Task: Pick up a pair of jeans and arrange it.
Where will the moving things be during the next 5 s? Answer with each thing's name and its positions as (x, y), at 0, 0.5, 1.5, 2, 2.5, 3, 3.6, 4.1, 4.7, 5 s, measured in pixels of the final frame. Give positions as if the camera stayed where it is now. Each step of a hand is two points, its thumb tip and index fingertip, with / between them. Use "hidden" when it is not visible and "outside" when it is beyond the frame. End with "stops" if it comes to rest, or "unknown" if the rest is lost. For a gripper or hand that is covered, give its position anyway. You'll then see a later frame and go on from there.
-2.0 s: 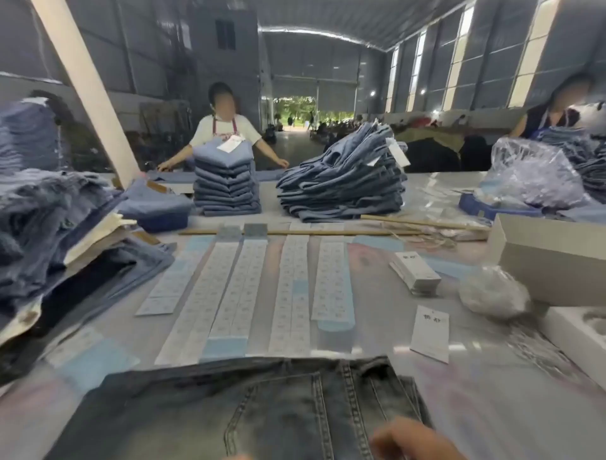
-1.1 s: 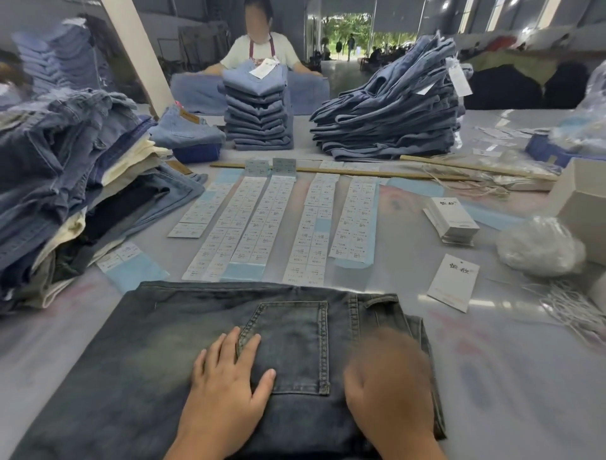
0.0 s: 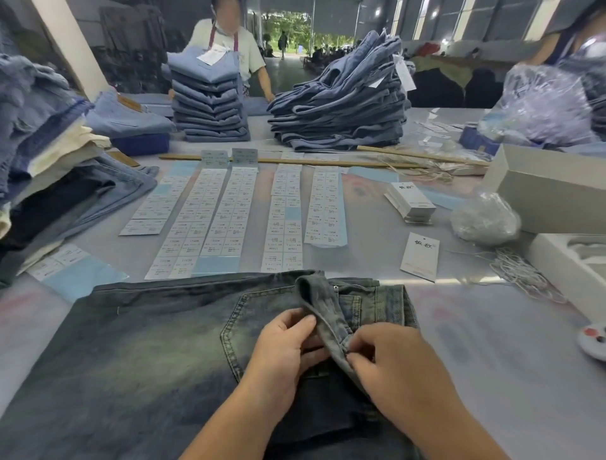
dark faded jeans: (223, 370) (229, 366) (221, 373) (217, 374) (221, 378) (213, 376) (196, 386) stops
left hand: (317, 320)/(323, 319) (319, 340)/(332, 318) (318, 297)/(326, 291) (315, 294)/(322, 272) (321, 311)/(317, 295) (301, 341)/(300, 312) (265, 331)/(242, 268) (277, 320)/(278, 280) (291, 307)/(298, 308) (288, 304)/(296, 306)
right hand: (347, 348)/(348, 348) (359, 333)/(353, 334) (348, 327)/(361, 338) (354, 332)/(365, 335) (349, 341)/(351, 334) (331, 325)/(337, 313) (332, 327)/(320, 303) (305, 308)/(299, 300) (312, 315)/(306, 310) (326, 312)/(324, 310)

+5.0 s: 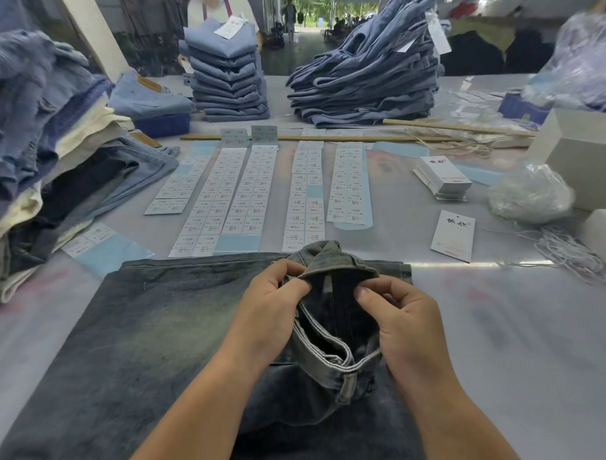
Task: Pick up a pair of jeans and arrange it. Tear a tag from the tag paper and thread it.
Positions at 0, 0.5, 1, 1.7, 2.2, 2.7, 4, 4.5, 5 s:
dark faded jeans: (218, 358) (219, 357) (217, 359) (216, 359) (216, 359) (215, 359) (239, 307) (261, 287) (280, 264)
left hand: (311, 282)/(319, 283) (332, 280)/(319, 285) (308, 294)/(313, 290) (315, 290)/(328, 286) (322, 287)/(332, 285) (321, 290)/(333, 285) (336, 273)/(336, 250) (344, 239)/(346, 243) (356, 217)/(349, 215)
right hand: (351, 291)/(350, 289) (338, 309)/(313, 286) (337, 307)/(306, 284) (337, 301)/(332, 288) (337, 296)/(335, 288) (339, 292)/(346, 288) (389, 289)/(371, 284) (358, 217)/(360, 210) (358, 217)/(373, 215)

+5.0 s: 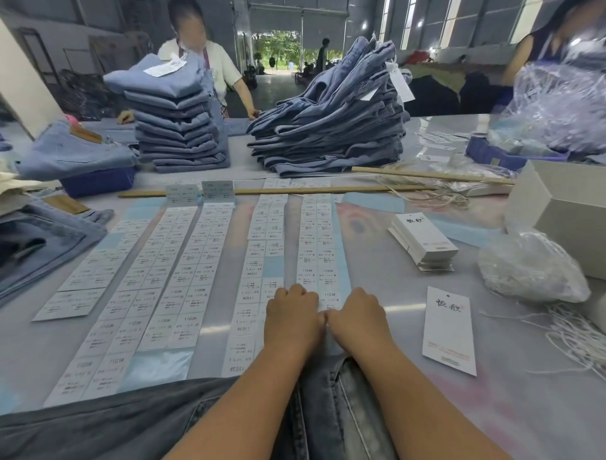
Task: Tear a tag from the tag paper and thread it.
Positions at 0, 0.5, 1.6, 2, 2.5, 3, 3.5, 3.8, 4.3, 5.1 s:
left hand: (324, 307)/(315, 300) (331, 302)/(327, 295) (319, 292)/(304, 278) (319, 299)/(294, 262) (321, 302)/(300, 263) (323, 303)/(302, 264) (323, 303)/(296, 261) (326, 304)/(305, 268) (327, 301)/(328, 290) (322, 300)/(325, 292)
right hand: (326, 309)/(345, 301) (342, 308)/(338, 305) (345, 299)/(351, 290) (317, 296)/(330, 299) (329, 295)/(334, 301) (331, 305)/(337, 314) (339, 303)/(337, 311) (339, 298)/(352, 286) (319, 302)/(322, 305) (331, 300)/(334, 304)

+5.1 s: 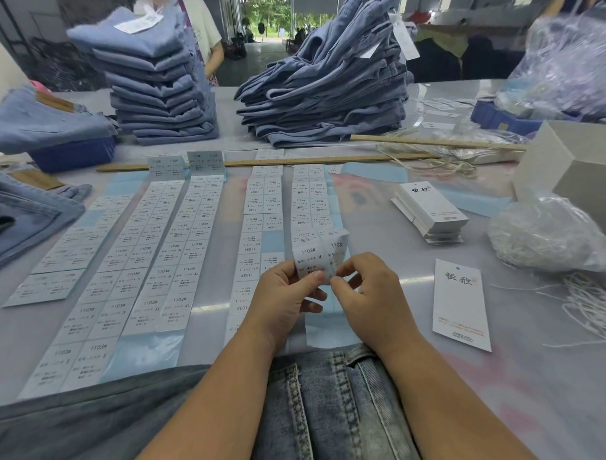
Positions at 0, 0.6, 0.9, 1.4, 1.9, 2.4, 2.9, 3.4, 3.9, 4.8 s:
label strip with blue backing: (315, 225) (318, 224) (321, 225) (321, 226) (324, 234) stops
small white size sticker: (334, 248) (338, 257) (351, 265) (365, 262) (388, 264) (476, 280) (449, 277) (406, 272) hidden hidden
white hang tag with calligraphy: (460, 304) (460, 304) (460, 304) (460, 304) (460, 304) (455, 286) (459, 286) (346, 311) (428, 266) (380, 292)
left hand: (324, 276)/(327, 268) (317, 276)/(320, 265) (317, 278)/(320, 268) (315, 278)/(316, 268) (325, 275)/(305, 243) (455, 310)/(430, 304) (453, 308)/(451, 306) (352, 343)/(335, 324) (412, 295)/(421, 305) (364, 323)/(367, 312)
right hand: (334, 276)/(337, 280) (352, 271)/(354, 281) (365, 271)/(369, 283) (383, 270)/(382, 281) (402, 278)/(399, 286) (489, 295)/(487, 291) (504, 297)/(492, 288) (413, 303)/(406, 315) (468, 304)/(461, 311) (442, 300)/(443, 288)

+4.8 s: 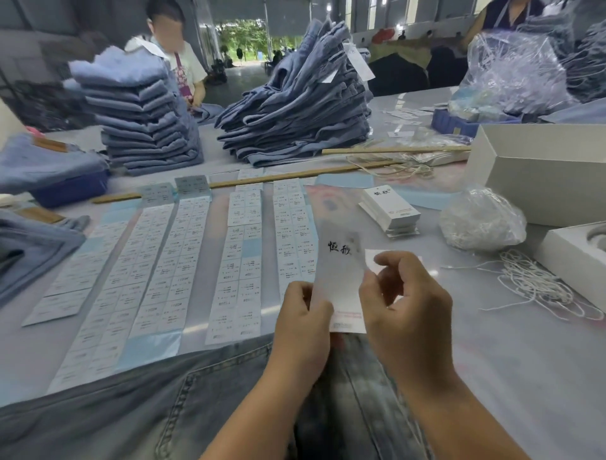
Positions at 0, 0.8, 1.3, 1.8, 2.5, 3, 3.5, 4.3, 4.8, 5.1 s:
small white size sticker: hidden (277, 308) (284, 307) (283, 306) (320, 307) (367, 292) (411, 310) (448, 313) (440, 310) (375, 333)
white hang tag with calligraphy: (340, 278) (274, 290) (278, 293) (280, 296) (319, 306) (372, 287) (411, 305) (448, 310) (439, 305) (377, 330)
white hang tag with calligraphy: hidden hidden hidden hidden hidden (330, 273) (458, 289) (434, 321) stops
white tag string: hidden hidden hidden hidden hidden hidden hidden (493, 322) (460, 294) (431, 269)
left hand: (325, 302)/(327, 293) (296, 336)/(302, 313) (283, 332)/(299, 312) (282, 325)/(292, 309) (311, 309)/(322, 315) (319, 272)/(329, 295) (399, 267)/(388, 277) (435, 303)/(447, 300) (426, 297)/(438, 289) (373, 299)/(381, 303)
right hand: (368, 271)/(370, 263) (295, 343)/(295, 346) (286, 341)/(291, 342) (280, 327)/(285, 324) (335, 283)/(329, 297) (381, 277)/(372, 285) (416, 296)/(412, 297) (517, 322)/(499, 318) (512, 298)/(505, 305) (442, 268)/(438, 279)

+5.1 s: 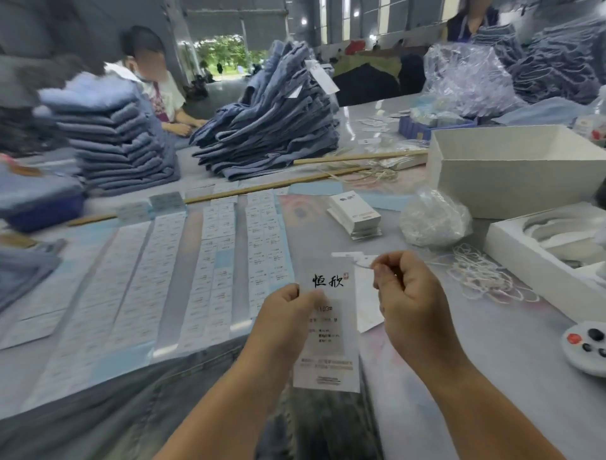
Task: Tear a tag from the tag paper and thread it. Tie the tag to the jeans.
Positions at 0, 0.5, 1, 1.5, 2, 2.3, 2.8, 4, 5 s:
dark faded jeans: (199, 413) (199, 413) (199, 413) (199, 413) (180, 443) (176, 445) (180, 442) (177, 456) outside
small white size sticker: (325, 327) (287, 454) outside outside (373, 421) (387, 411) (386, 412) outside outside
white hang tag with calligraphy: (327, 324) (291, 453) outside outside (373, 421) (390, 411) (387, 410) outside outside
white tag string: (367, 265) (315, 377) (329, 405) (384, 397) (413, 391) (422, 391) (426, 394) (290, 385) hidden
left hand: (323, 296)/(330, 299) (278, 422)/(276, 390) outside (278, 435)/(296, 425) (334, 436)/(330, 392) (363, 443)/(345, 449) (289, 388)/(285, 409) (234, 391)/(247, 401) (237, 396)/(228, 397)
right hand: (378, 264)/(372, 273) (289, 372)/(280, 381) (312, 391)/(309, 413) (357, 387)/(353, 406) (414, 354)/(409, 365) (421, 352)/(414, 359) (421, 348)/(411, 353) (262, 379)/(260, 400) (242, 377)/(241, 383)

